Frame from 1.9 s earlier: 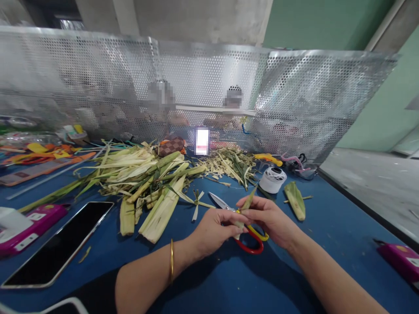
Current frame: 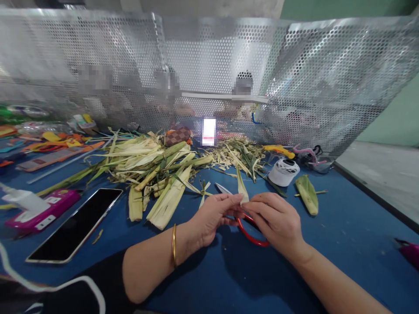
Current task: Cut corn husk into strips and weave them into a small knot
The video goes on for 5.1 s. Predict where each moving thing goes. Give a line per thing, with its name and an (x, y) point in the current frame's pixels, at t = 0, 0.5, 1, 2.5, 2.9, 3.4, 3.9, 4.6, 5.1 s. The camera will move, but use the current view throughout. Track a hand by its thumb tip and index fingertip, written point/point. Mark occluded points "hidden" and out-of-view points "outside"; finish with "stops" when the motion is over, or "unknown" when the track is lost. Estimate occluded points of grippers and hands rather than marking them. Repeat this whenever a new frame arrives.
narrow green corn husk strip: (242, 188) (238, 184) (251, 185) (248, 180) (240, 181) (236, 184) (237, 184) (238, 183) (244, 184)
right hand: (251, 205)/(240, 210) (247, 203)/(242, 210) (247, 203)/(250, 209) (247, 204)/(251, 194) (248, 204)/(254, 209) (252, 204)/(240, 208) (252, 204)/(241, 209) (249, 203)/(246, 210) (248, 204)/(247, 208)

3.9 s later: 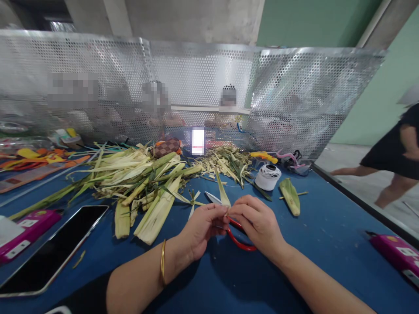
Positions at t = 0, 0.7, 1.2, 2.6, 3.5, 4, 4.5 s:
right hand: (236, 210)/(227, 216) (234, 210)/(231, 217) (234, 210)/(233, 215) (232, 210)/(231, 217) (231, 210)/(237, 207) (232, 210)/(227, 215) (231, 212)/(227, 219)

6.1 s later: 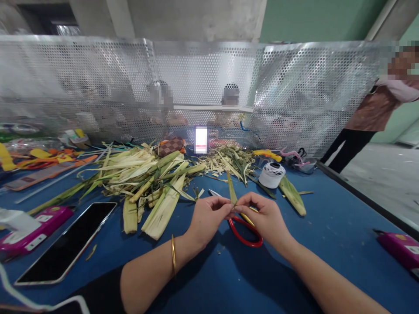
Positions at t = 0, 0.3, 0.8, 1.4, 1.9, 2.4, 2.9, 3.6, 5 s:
left hand: (234, 206)/(235, 206) (243, 210)/(236, 211) (236, 205)/(231, 207) (236, 205)/(233, 209) (242, 209)/(236, 211) (237, 206)/(232, 210) (240, 207)/(237, 209) (236, 205)/(231, 208) (235, 205)/(231, 208)

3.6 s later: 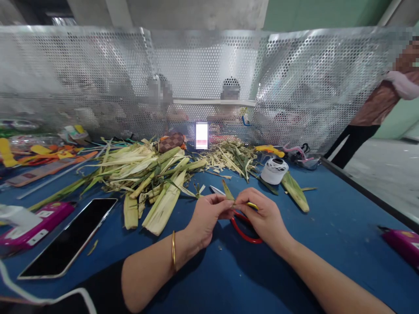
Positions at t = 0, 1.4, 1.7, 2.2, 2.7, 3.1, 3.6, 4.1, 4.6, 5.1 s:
narrow green corn husk strip: (228, 194) (231, 194) (234, 195) (232, 196) (234, 196) (234, 196) (234, 199) (236, 203) (236, 205) (232, 200)

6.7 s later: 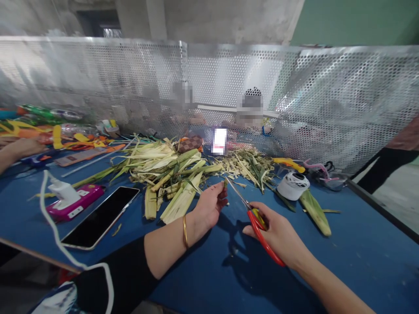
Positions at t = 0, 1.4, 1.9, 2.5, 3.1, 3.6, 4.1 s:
narrow green corn husk strip: (225, 184) (231, 191) (240, 205) (243, 204) (240, 203) (245, 210) (238, 208)
red and yellow handled scissors: (253, 215) (258, 216) (260, 225) (260, 229) stops
white thread spool: (293, 186) (293, 186) (293, 186) (293, 186) (293, 186) (276, 189) (289, 191)
left hand: (223, 182)/(223, 186) (229, 186)/(231, 193) (242, 199)/(243, 205) (242, 200)/(244, 205) (244, 199)/(248, 206) (245, 207)/(246, 212) (241, 203)/(240, 208)
right hand: (243, 226)/(245, 208) (253, 219)/(253, 214) (261, 228)/(261, 223) (269, 189)/(267, 192) (262, 216)/(257, 221) (267, 197)/(272, 197) (285, 187)/(284, 175)

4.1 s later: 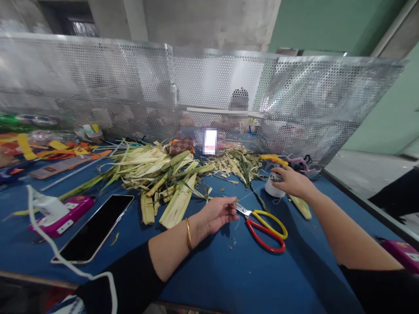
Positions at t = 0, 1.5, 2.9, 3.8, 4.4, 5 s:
narrow green corn husk strip: (234, 204) (234, 202) (242, 202) stops
red and yellow handled scissors: (256, 221) (281, 219) (294, 224) stops
left hand: (236, 199)/(236, 204) (235, 200)/(235, 203) (246, 198)/(242, 203) (250, 200)/(245, 206) (249, 198)/(243, 208) (246, 199)/(241, 208)
right hand: (273, 181)/(272, 170) (270, 209)/(272, 218) (256, 202)/(253, 202) (244, 200)/(245, 203) (245, 203)/(245, 206) (243, 203)/(244, 205)

